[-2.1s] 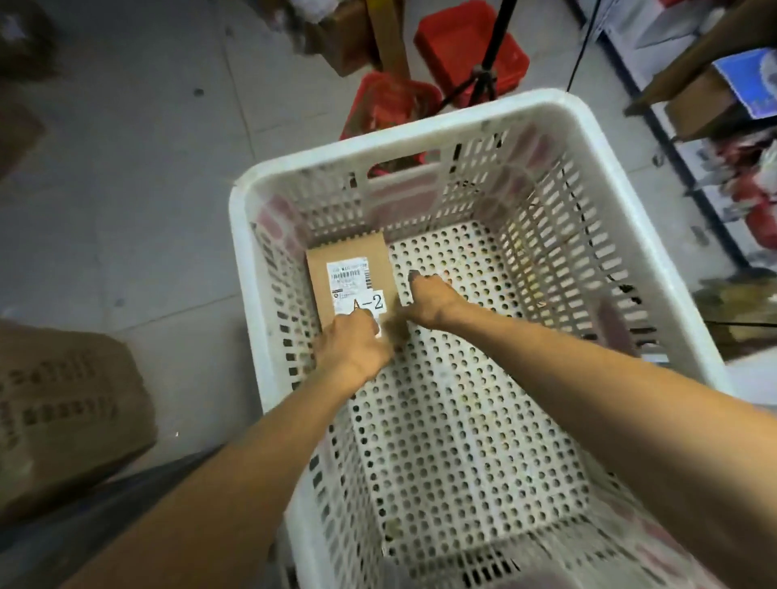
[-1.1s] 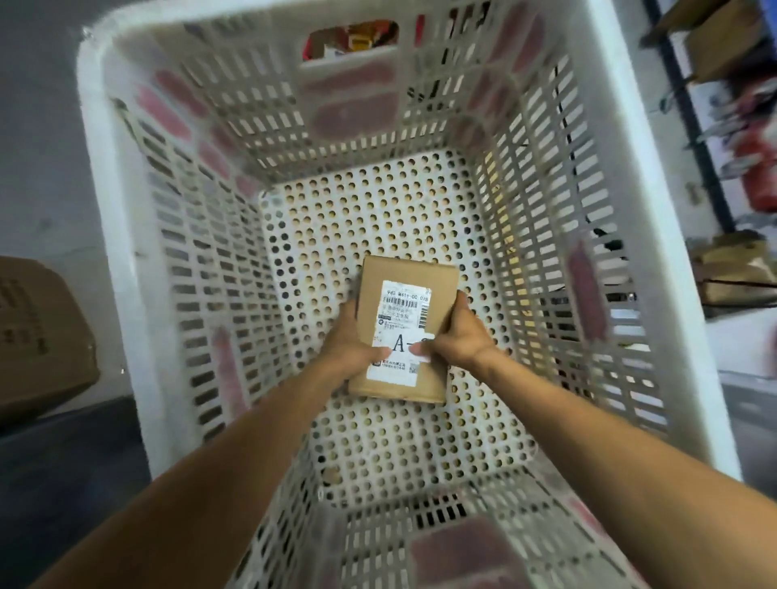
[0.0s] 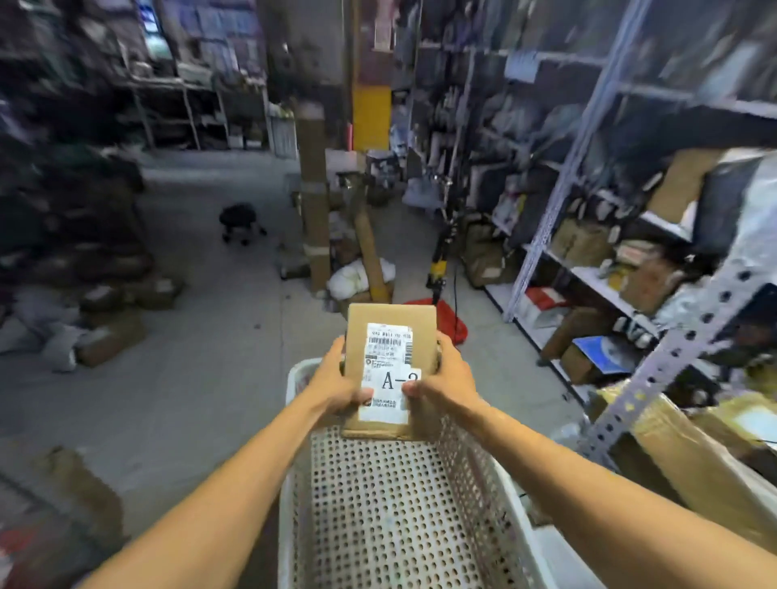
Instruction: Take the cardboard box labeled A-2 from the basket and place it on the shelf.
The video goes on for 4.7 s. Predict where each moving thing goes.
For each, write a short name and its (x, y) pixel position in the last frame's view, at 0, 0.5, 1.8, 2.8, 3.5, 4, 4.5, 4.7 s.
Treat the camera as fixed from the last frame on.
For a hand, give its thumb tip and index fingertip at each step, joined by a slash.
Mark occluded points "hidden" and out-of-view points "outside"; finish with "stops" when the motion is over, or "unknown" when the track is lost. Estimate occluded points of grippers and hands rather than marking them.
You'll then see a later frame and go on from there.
brown cardboard box labeled A-2: (390, 370) (450, 321) hidden hidden hidden hidden hidden hidden
left hand: (371, 394)/(353, 337) (418, 370)/(383, 248) unknown
right hand: (405, 389)/(421, 342) (466, 356)/(527, 280) unknown

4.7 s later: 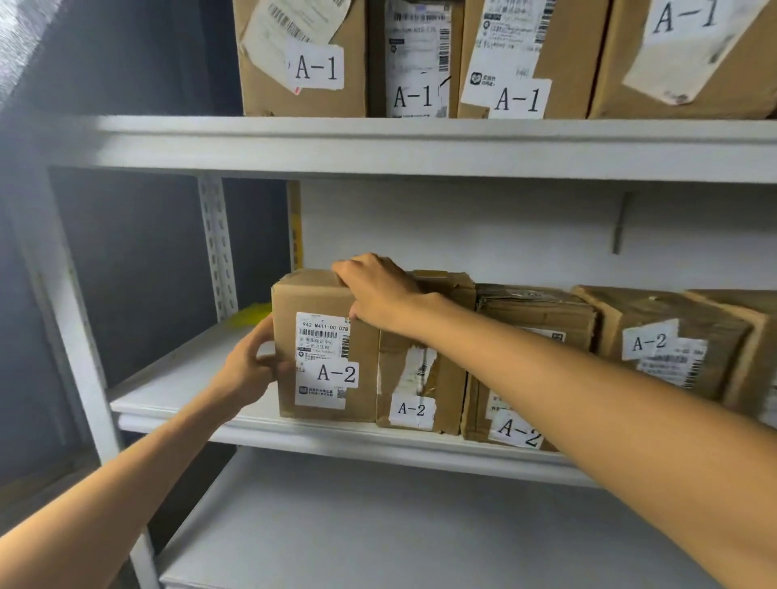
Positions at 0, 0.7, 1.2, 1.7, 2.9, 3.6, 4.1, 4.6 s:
brown cardboard box labeled A-2: (327, 349) (294, 344) stops
left hand: (277, 368)/(295, 320) (499, 361)/(496, 326) outside outside outside (703, 336)/(733, 300) (557, 349)/(552, 292) (570, 303)/(557, 260)
right hand: (352, 302)/(340, 284) (637, 349)/(602, 305) outside outside outside outside/(760, 304) (695, 361)/(658, 292) (687, 353)/(647, 297)

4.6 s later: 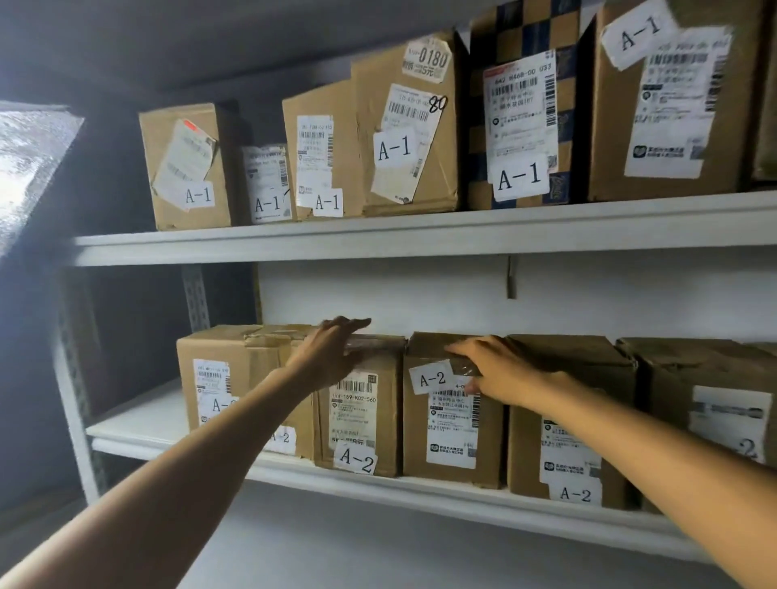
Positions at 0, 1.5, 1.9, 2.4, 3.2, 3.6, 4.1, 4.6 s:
left hand: (368, 347)/(368, 313) (390, 302)/(394, 269) (758, 212)/(738, 173) outside (755, 83)/outside outside (407, 85)/(412, 32) (431, 70)/(422, 44)
right hand: (465, 387)/(442, 340) (436, 336)/(434, 289) outside outside outside outside (509, 62)/outside (529, 30)/(517, 2)

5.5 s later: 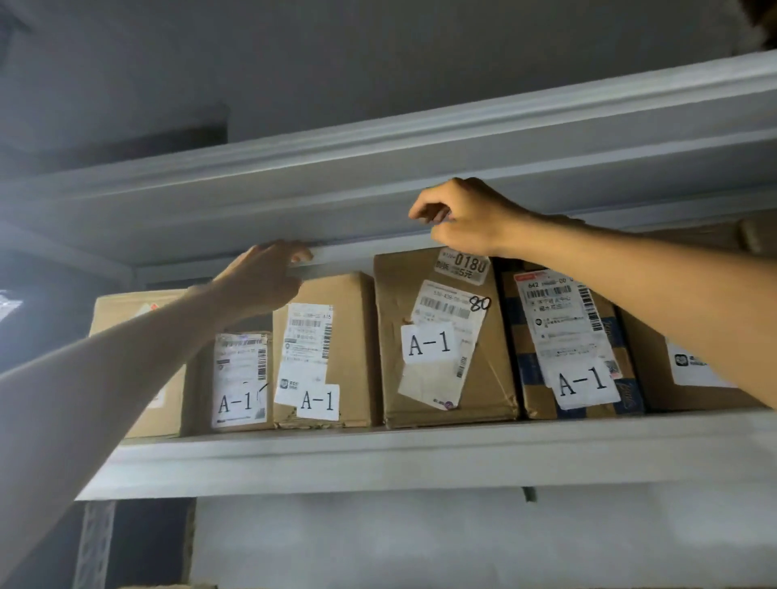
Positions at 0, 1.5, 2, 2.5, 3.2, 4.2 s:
left hand: (293, 278)/(311, 250) (239, 351)/(253, 318) (256, 349)/(260, 303) (275, 294)/(273, 313) (177, 315)/(185, 283) (160, 316)/(170, 278)
right hand: (438, 232)/(409, 218) (309, 326)/(311, 290) (311, 289)/(306, 282) (322, 276)/(328, 276) (197, 331)/(217, 296) (203, 354)/(217, 316)

